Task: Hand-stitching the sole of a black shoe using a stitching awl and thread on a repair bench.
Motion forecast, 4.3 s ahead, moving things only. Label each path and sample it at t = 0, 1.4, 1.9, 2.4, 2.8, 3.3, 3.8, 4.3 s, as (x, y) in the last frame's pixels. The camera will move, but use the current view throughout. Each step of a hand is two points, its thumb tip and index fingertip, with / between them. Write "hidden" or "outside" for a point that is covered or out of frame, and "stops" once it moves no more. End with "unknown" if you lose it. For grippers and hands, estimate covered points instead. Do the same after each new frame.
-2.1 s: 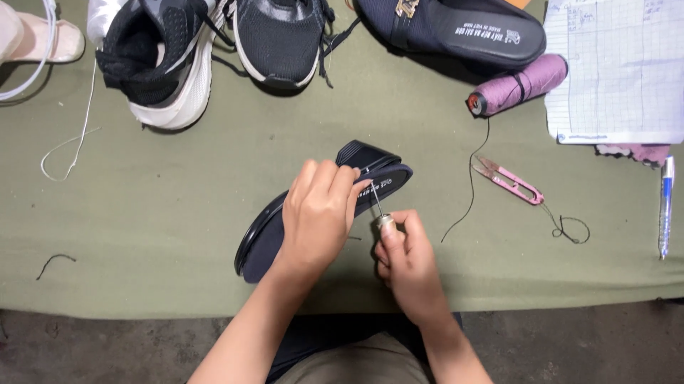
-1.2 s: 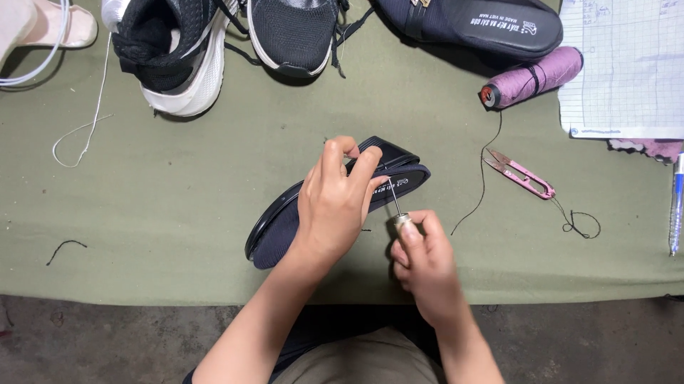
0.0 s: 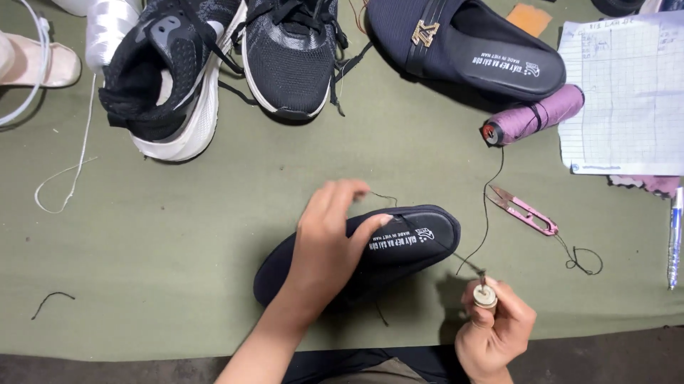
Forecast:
dark navy slip-on shoe: (356, 254) (330, 257) (335, 237) (332, 249) (335, 254) (339, 263) (332, 252) (328, 249)
wooden-handled stitching awl: (484, 294) (491, 227) (491, 227) (491, 227) (491, 226) (472, 269) (426, 246) (419, 239)
black stitching thread: (460, 257) (391, 226) (393, 230) (395, 234) (399, 243) (403, 242) (388, 242) (380, 228)
left hand: (382, 217)/(366, 195) (344, 224)/(341, 227) (352, 228)/(344, 221) (379, 227)/(369, 227) (373, 224)/(363, 219) (405, 251)/(397, 236) (366, 209)/(360, 217) (365, 208)/(357, 216)
right hand: (485, 311)/(488, 279) (393, 242)/(411, 224) (386, 248)/(392, 252) (412, 249)/(408, 244) (470, 220)/(492, 199) (482, 271)/(466, 259) (425, 247)/(418, 243) (421, 243)/(415, 240)

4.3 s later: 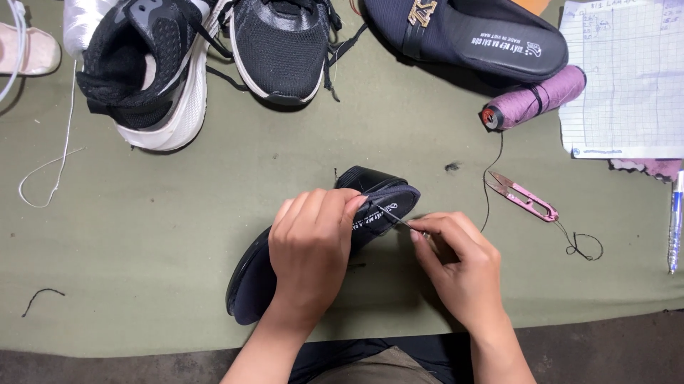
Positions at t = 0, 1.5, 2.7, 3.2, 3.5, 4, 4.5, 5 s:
dark navy slip-on shoe: (321, 240) (319, 240) (318, 244) (323, 235) (324, 230) (321, 230) (329, 218) (324, 205)
wooden-handled stitching awl: (415, 228) (402, 247) (492, 225) stops
black stitching thread: (374, 219) (371, 232) (377, 234) (378, 248) (391, 231) (397, 236) (420, 215) (402, 194)
left hand: (358, 198)/(350, 206) (346, 190)/(344, 201) (330, 219)/(329, 213) (340, 192)/(336, 202) (344, 194)/(338, 202) (357, 229)/(358, 224) (363, 205)/(346, 195) (347, 185)/(339, 199)
right hand: (417, 232)/(410, 230) (394, 243)/(396, 249) (377, 244)/(381, 244) (390, 249)/(378, 254) (406, 232)/(397, 245) (408, 238)/(394, 249) (430, 216)/(412, 230) (418, 193)/(401, 207)

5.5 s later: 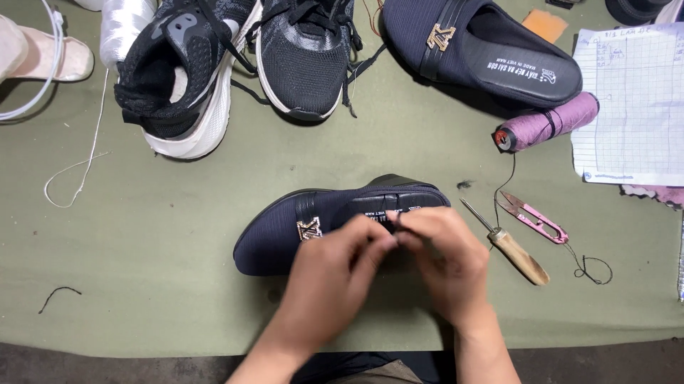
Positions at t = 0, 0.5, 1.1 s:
black stitching thread: (395, 226) (454, 181) (433, 127)
left hand: (388, 242)/(387, 245) (387, 225)/(382, 206) (389, 223)/(377, 191)
right hand: (408, 232)/(399, 224) (458, 185)/(432, 193) (433, 123)/(409, 138)

